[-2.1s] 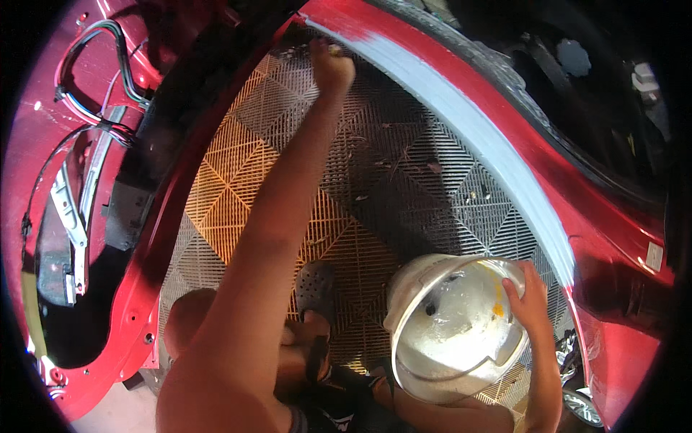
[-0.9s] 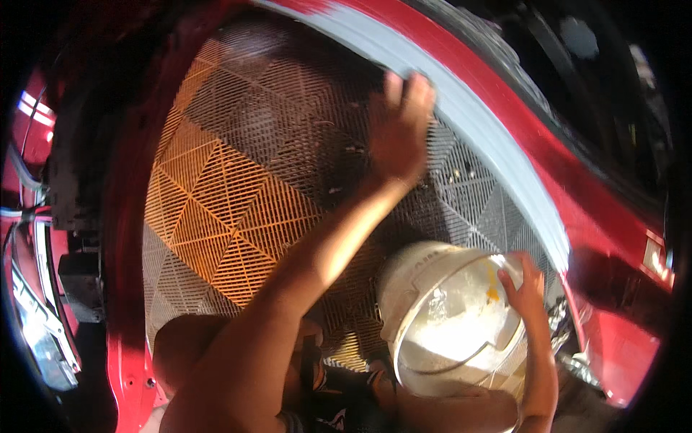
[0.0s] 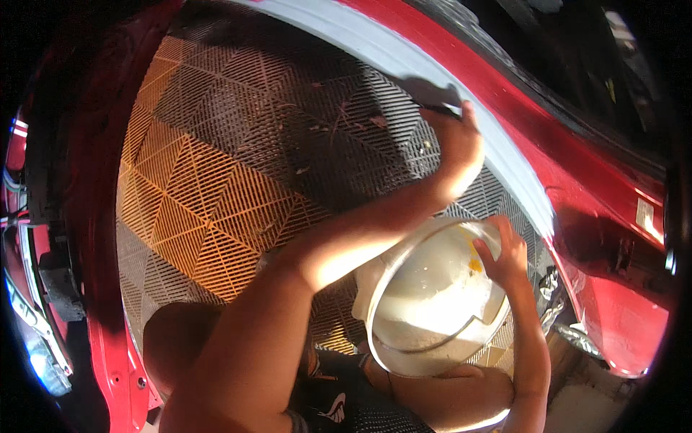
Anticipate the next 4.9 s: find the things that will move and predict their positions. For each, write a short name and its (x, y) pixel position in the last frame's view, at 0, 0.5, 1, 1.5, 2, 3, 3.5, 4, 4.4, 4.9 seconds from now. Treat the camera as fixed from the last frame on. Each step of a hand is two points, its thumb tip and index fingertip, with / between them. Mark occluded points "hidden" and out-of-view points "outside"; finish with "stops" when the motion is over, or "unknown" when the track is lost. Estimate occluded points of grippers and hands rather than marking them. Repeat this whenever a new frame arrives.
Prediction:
white plastic bucket: (435, 298) (435, 297) (434, 296) (432, 291) (436, 292) (463, 306) (435, 292) (461, 313) (486, 320) (491, 318)
black sanding block: (441, 110) (437, 102) (418, 87) (400, 78) (402, 86) (426, 167) (418, 119) (445, 164) (458, 161) (474, 157)
left hand: (447, 86)/(400, 82) (444, 83)/(394, 81) (429, 70)/(370, 69) (413, 56)/(354, 58) (408, 60)/(359, 62) (402, 128)/(433, 148) (422, 97)/(421, 102) (431, 172)/(453, 165) (426, 116)/(462, 146) (466, 151)/(491, 166)
right hand: (474, 241)/(488, 223) (475, 243)/(492, 223) (476, 246)/(492, 227) (472, 244)/(490, 223) (471, 249)/(487, 218) (475, 224)/(460, 241) (472, 229)/(484, 224) (512, 266)/(522, 272) (508, 270)/(522, 267) (506, 261)/(519, 255)

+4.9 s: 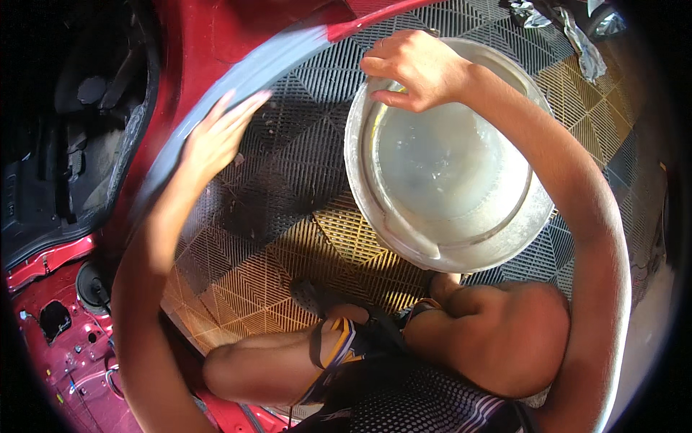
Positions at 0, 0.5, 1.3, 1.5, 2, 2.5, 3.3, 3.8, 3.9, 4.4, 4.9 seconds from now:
black sanding block: (244, 116) (244, 97) (321, 49) (208, 154) (315, 160) (247, 104) (271, 73) (325, 32) (287, 57) (290, 51) (315, 39)
left hand: (232, 129)/(255, 97) (244, 122)/(263, 89) (304, 85)/(329, 53) (217, 165)/(224, 136) (289, 161)/(303, 148) (254, 139)/(238, 109) (285, 110)/(284, 74) (327, 63)/(333, 28) (302, 81)/(308, 45) (307, 83)/(311, 44) (321, 69)/(323, 34)
right hand: (379, 95)/(378, 72) (378, 96)/(380, 75) (381, 94)/(380, 73) (393, 84)/(384, 69) (410, 136)/(418, 142) (323, 137)/(312, 133) (462, 110)/(449, 106) (440, 86)/(427, 79) (456, 82)/(442, 72) (509, 113)/(497, 104) (375, 36)/(389, 41)

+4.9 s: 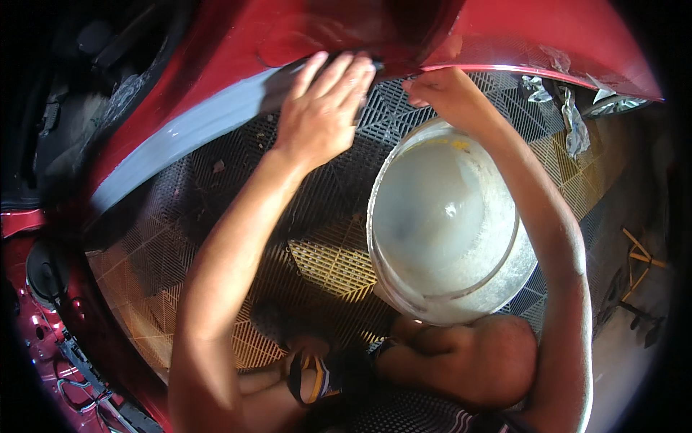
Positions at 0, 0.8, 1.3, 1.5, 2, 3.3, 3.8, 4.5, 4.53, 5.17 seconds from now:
white plastic bucket: (454, 222) (454, 222) (454, 222) (454, 222) (454, 222) (454, 222) (454, 222) (488, 222) (487, 219) (507, 209)
black sanding block: (351, 70) (352, 70) (354, 71) (354, 70) (354, 68) (292, 143) (338, 154) (291, 95) (282, 96) (333, 155)
left hand: (346, 103)/(362, 69) (344, 104)/(373, 67) (349, 100)/(370, 68) (356, 99)/(373, 67) (350, 100)/(369, 66) (286, 145)/(291, 126) (322, 150)/(336, 136) (292, 121)/(326, 73) (276, 127)/(307, 80) (329, 152)/(322, 117)
right hand: (406, 86)/(413, 92) (409, 79)/(404, 89) (407, 85)/(404, 87) (407, 84)/(406, 87) (403, 82)/(407, 82) (419, 175)/(422, 170) (370, 153)/(365, 173) (467, 122)/(487, 118) (480, 121)/(499, 119) (448, 184)/(445, 191)

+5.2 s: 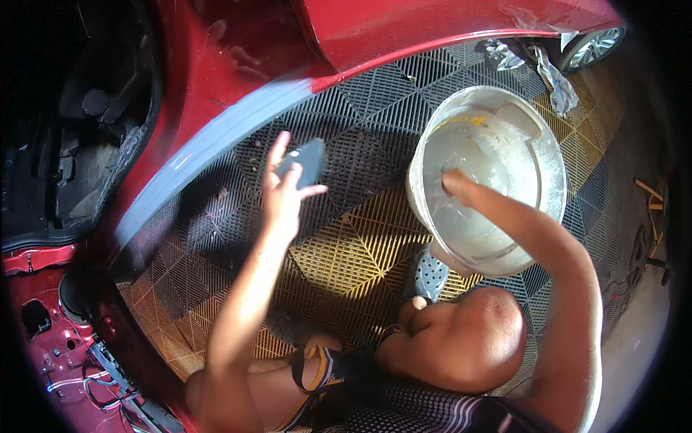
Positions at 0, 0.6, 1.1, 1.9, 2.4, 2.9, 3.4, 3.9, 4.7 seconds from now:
black sanding block: (303, 163) (327, 134) (322, 103) (322, 151) (302, 116) (300, 151) (310, 227) (316, 234) (317, 235)
left hand: (297, 162)/(289, 133) (317, 120)/(326, 104) (313, 128)/(332, 102) (313, 154)/(321, 128) (318, 109)/(306, 105) (321, 149)/(302, 150) (327, 220)/(311, 224) (333, 230)/(317, 232) (333, 232)/(316, 234)
right hand: (435, 171)/(432, 178) (342, 118)/(332, 107) (363, 114)/(355, 91) (354, 122)/(353, 115) (354, 127)/(359, 124) (345, 108)/(348, 93) (343, 81)/(342, 82) stops

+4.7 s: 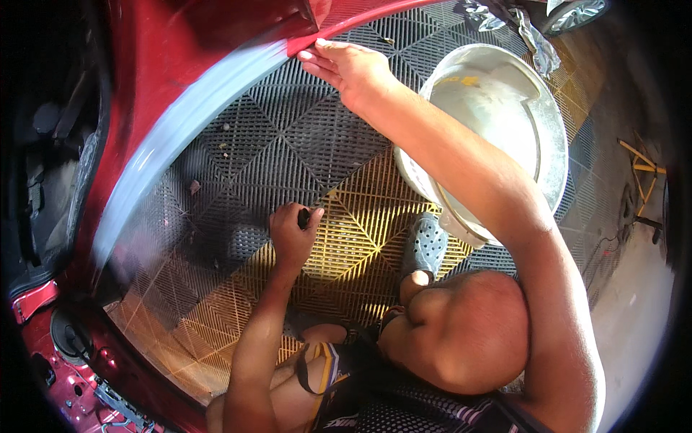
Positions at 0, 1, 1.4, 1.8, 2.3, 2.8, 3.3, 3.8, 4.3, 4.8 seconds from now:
black sanding block: (304, 218) (269, 185) (333, 167) (207, 124) (252, 76) (252, 69) (251, 60) (268, 43) (278, 41) (200, 102)
left hand: (321, 211)/(303, 216) (268, 182)/(271, 177) (326, 160)/(340, 151) (218, 134)/(212, 114) (251, 119)/(270, 75) (229, 124)/(234, 75) (247, 103)/(265, 61) (272, 85)/(280, 43) (286, 82)/(293, 42) (236, 131)/(213, 99)
right hand: (318, 43)/(318, 44) (442, 131)/(434, 138) (458, 85)/(465, 103) (320, 67)/(299, 43) (346, 81)/(331, 56) (347, 93)/(332, 63) (339, 101)/(327, 74) (342, 108)/(336, 84) (342, 108)/(339, 88) (342, 112)/(333, 85)

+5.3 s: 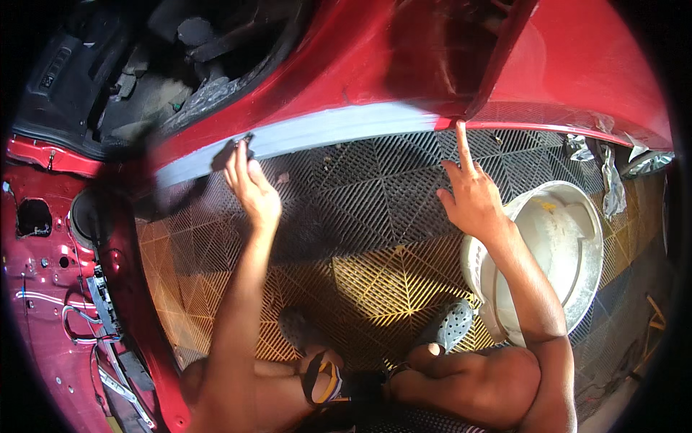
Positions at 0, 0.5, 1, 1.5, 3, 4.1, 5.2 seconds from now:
black sanding block: (240, 148) (383, 235) (442, 196) (263, 143) (210, 172) (241, 152) (423, 114)
left hand: (262, 161)/(249, 141) (371, 221)/(387, 221) (414, 176)/(436, 169) (301, 146)/(278, 132) (234, 174)/(216, 165) (258, 117)/(277, 119) (341, 98)/(376, 112)
right hand: (446, 191)/(448, 166) (509, 243)/(503, 252) (477, 168)/(455, 180) (417, 156)/(402, 121) (426, 162)/(417, 112) (477, 192)/(481, 182) (479, 189)/(485, 190)

